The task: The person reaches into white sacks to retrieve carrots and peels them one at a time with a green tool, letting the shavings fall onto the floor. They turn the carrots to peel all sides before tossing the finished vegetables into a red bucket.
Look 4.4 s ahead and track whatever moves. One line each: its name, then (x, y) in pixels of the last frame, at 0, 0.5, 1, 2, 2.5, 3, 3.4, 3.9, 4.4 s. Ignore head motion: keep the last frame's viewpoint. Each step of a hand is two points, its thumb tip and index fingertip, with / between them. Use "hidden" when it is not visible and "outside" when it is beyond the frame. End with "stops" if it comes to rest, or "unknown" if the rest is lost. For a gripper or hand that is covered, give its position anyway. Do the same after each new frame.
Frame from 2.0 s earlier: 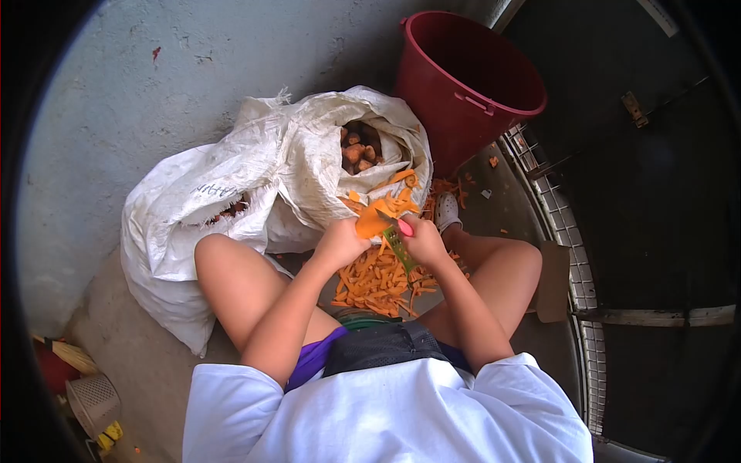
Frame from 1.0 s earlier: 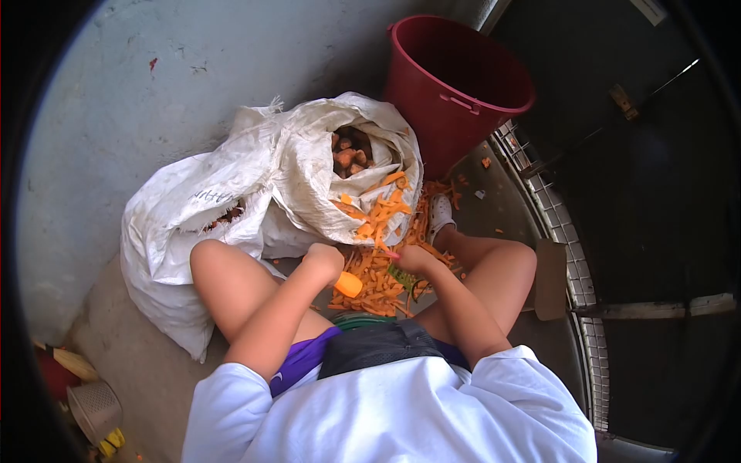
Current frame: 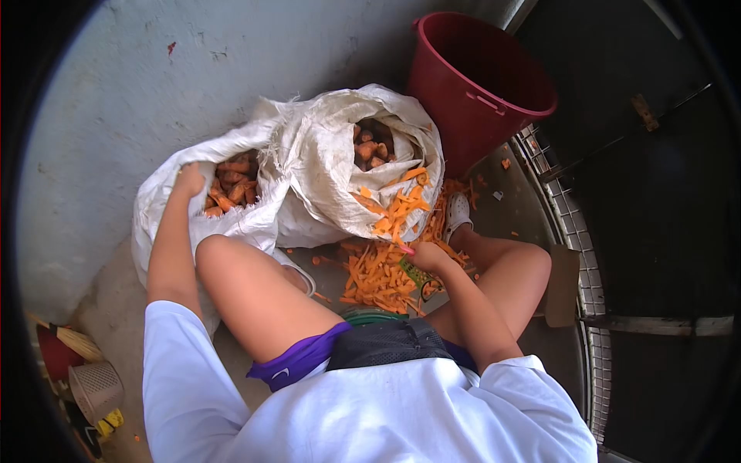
green peeler: (416, 273) (415, 277) (409, 259) (402, 269) (403, 268) (401, 260) (413, 247) (431, 221) (378, 228)
pink-handled knife: (404, 247) (400, 249) (407, 234) (398, 246) (398, 245) (398, 237) (419, 221) (461, 203) (412, 197)
large carrot: hidden hidden hidden hidden hidden (212, 185) (353, 211) (364, 233) (378, 252)
white sack with black lettering: (206, 208) (198, 211) (198, 221) stops
left hand: (202, 177)/(198, 159) (218, 237)/(220, 217) (183, 209)/(179, 192) (214, 213)/(215, 209) (216, 211)/(214, 206) (221, 202)/(205, 167) (308, 202)/(329, 185) (356, 213)/(378, 216) (366, 218)/(387, 222)
right hand: (409, 260)/(413, 258) (403, 259)/(409, 257) (406, 242)/(411, 238) (399, 253)/(405, 250) (400, 252)/(406, 249) (399, 244)/(404, 240) (415, 229)/(419, 227) (447, 196)/(437, 198) (394, 194)/(389, 207)

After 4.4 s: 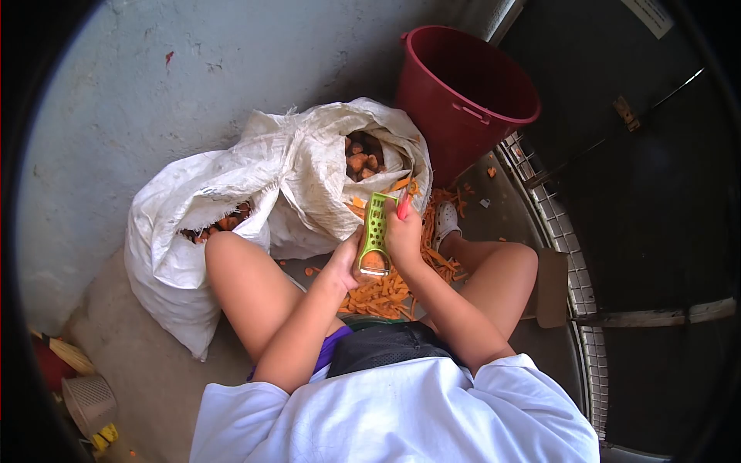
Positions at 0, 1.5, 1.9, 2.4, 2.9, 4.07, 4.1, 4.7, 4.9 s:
green peeler: (374, 233) (373, 233) (375, 231) (374, 226) (394, 213) (379, 235) (382, 227) (381, 231) (377, 236)
pink-handled knife: (405, 203) (396, 199) (402, 199) (394, 197) (423, 189) (405, 204) (410, 204) (414, 207) (404, 208)
left hand: (361, 225)/(381, 228) (368, 225)/(385, 229) (366, 228)/(382, 231) (371, 236)/(388, 244) (374, 226)/(391, 233) (373, 231)/(391, 239) (373, 232)/(392, 242) (366, 226)/(385, 228) (369, 226)/(387, 230)
right hand: (388, 200)/(383, 213) (383, 201)/(385, 211) (388, 200)/(386, 207) (390, 202)/(391, 207) (409, 186)/(406, 192) (399, 202)/(398, 208) (402, 200)/(401, 206) (399, 200)/(394, 209) (392, 204)/(390, 211)

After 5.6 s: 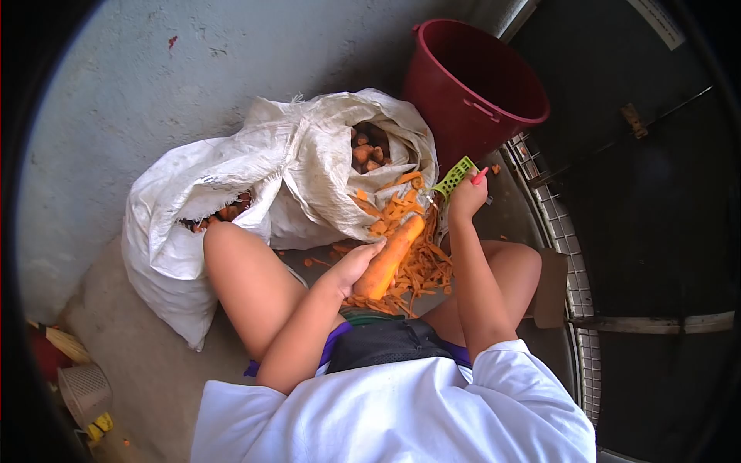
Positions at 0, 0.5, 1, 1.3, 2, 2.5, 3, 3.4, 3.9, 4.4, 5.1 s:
green peeler: (453, 179) (433, 208) (380, 232) (387, 218) (383, 233) (386, 233) (389, 232) (445, 183) (381, 237) (449, 189) (388, 221)
pink-handled knife: (480, 175) (462, 195) (410, 205) (416, 198) (414, 204) (416, 205) (418, 206) (478, 177) (409, 210) (480, 184) (416, 201)
large carrot: (389, 256) (379, 237) (379, 260) (376, 255) (381, 257) (380, 253) (377, 242) (389, 251) (380, 265) (387, 252) (378, 257)
left hand: (382, 238)/(399, 255) (371, 220)/(388, 231) (373, 224)/(391, 229) (377, 228)/(394, 240) (375, 224)/(393, 229) (373, 225)/(391, 227) (370, 224)/(390, 229) (388, 232)/(400, 242) (379, 229)/(394, 232) (383, 234)/(399, 248) (378, 220)/(393, 233)
right hand: (471, 167)/(465, 174) (453, 186)/(448, 193) (396, 198)/(393, 209) (409, 195)/(407, 202) (400, 198)/(395, 207) (402, 201)/(399, 211) (406, 205)/(402, 211) (468, 169)/(459, 176) (396, 207)/(396, 215) (471, 177)/(463, 184) (406, 198)/(407, 200)

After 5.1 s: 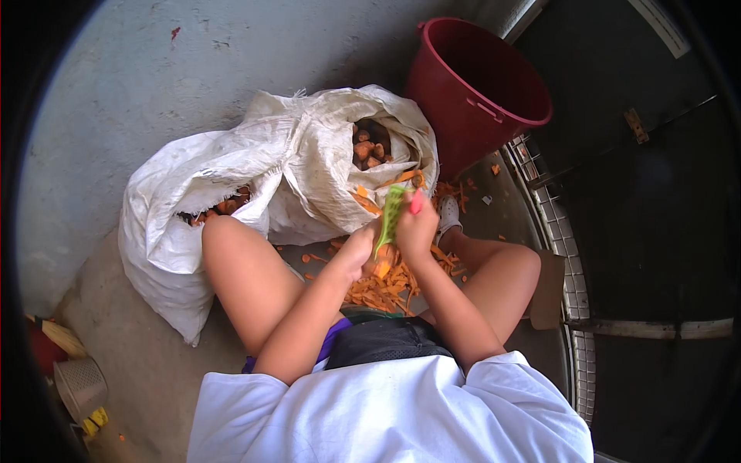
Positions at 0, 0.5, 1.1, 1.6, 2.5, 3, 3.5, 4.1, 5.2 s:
green peeler: (389, 219) (409, 211) (390, 226) (418, 201) (393, 226) (440, 190) (408, 219) (434, 202) (389, 229)
pink-handled knife: (418, 199) (447, 190) (419, 202) (457, 183) (422, 202) (475, 179) (443, 201) (472, 193) (416, 197)
large carrot: (379, 255) (381, 243) (382, 253) (387, 239) (380, 237) (385, 234) (386, 238) (385, 237) (385, 254)
left hand: (379, 218)/(394, 231) (379, 222)/(396, 234) (380, 220)/(397, 231) (382, 224)/(400, 236) (376, 221)/(395, 228) (392, 232)/(394, 231) (383, 222)/(400, 229) stops
right hand: (408, 196)/(409, 197) (429, 185)/(423, 194) (407, 199)/(407, 209) (440, 177)/(433, 185) (412, 197)/(410, 205) (464, 170)/(456, 175) (427, 194)/(422, 203) (458, 183)/(451, 190) (404, 197)/(405, 204)

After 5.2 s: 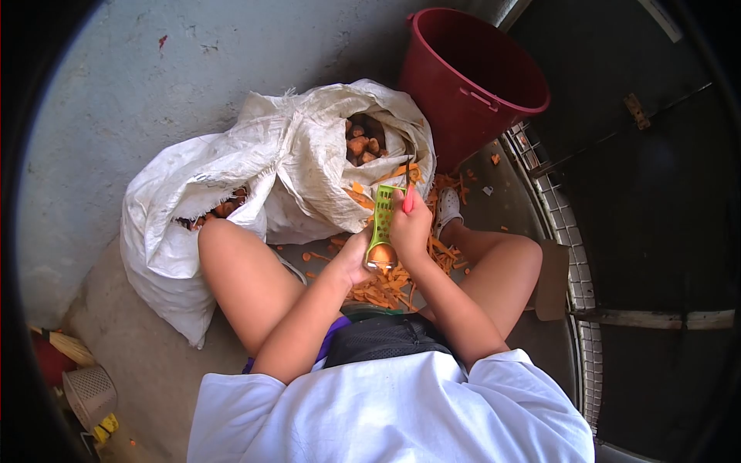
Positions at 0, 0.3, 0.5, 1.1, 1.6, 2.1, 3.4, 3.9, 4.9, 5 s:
green peeler: (382, 226) (376, 220) (374, 219) (373, 218) (453, 178) (381, 224) (411, 221) (411, 251) stops
pink-handled knife: (409, 192) (400, 185) (397, 184) (393, 181) (484, 171) (410, 194) (448, 204) (406, 223) (413, 226) (414, 222)
large carrot: (380, 251) (375, 248) (373, 247) (372, 246) (385, 237) (376, 251) (380, 236) (375, 223) stops
left hand: (377, 222)/(396, 226) (371, 216)/(390, 222) (371, 215)/(388, 223) (366, 216)/(384, 224) (377, 228)/(398, 242) (372, 222)/(391, 225) (372, 217)/(390, 224) (381, 239)/(372, 222) stops
right hand: (396, 193)/(398, 200) (390, 189)/(392, 195) (388, 188)/(390, 194) (385, 185)/(386, 195) (474, 168)/(467, 176) (396, 191)/(395, 199) (431, 197)/(429, 197) (413, 234)/(411, 226) (418, 234)/(418, 228) (418, 231)/(419, 225)

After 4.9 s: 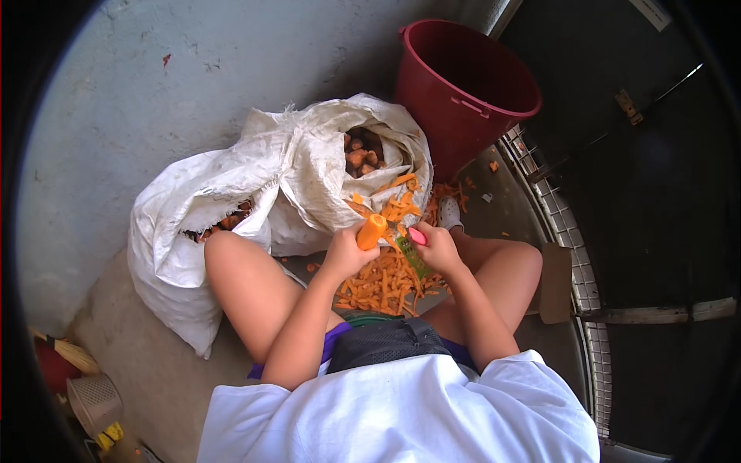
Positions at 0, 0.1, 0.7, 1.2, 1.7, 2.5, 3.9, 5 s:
green peeler: (413, 257) (412, 255) (407, 265) (421, 256) (406, 269) (404, 272) (410, 280) (421, 258)
pink-handled knife: (410, 231) (411, 228) (401, 240) (414, 218) (403, 229) (400, 241) (398, 241) (432, 215)
large carrot: (370, 231) (369, 230) (377, 241) (403, 280) (388, 254) (374, 241) (392, 262) (392, 235)
small carrot piece: hidden hidden (386, 226) (427, 229) hidden hidden hidden hidden
left hand: (377, 246)/(372, 229) (376, 245)/(372, 228) (384, 254)/(380, 232) (406, 292)/(409, 275) (398, 270)/(394, 254) (382, 253)/(377, 233) (402, 277)/(396, 268) (379, 251)/(374, 233)
right hand: (415, 239)/(415, 234) (415, 236)/(416, 231) (409, 246)/(408, 239) (421, 235)/(421, 235) (398, 238)/(399, 227) (399, 251)/(386, 227) (398, 251)/(399, 248) (413, 223)/(407, 219)

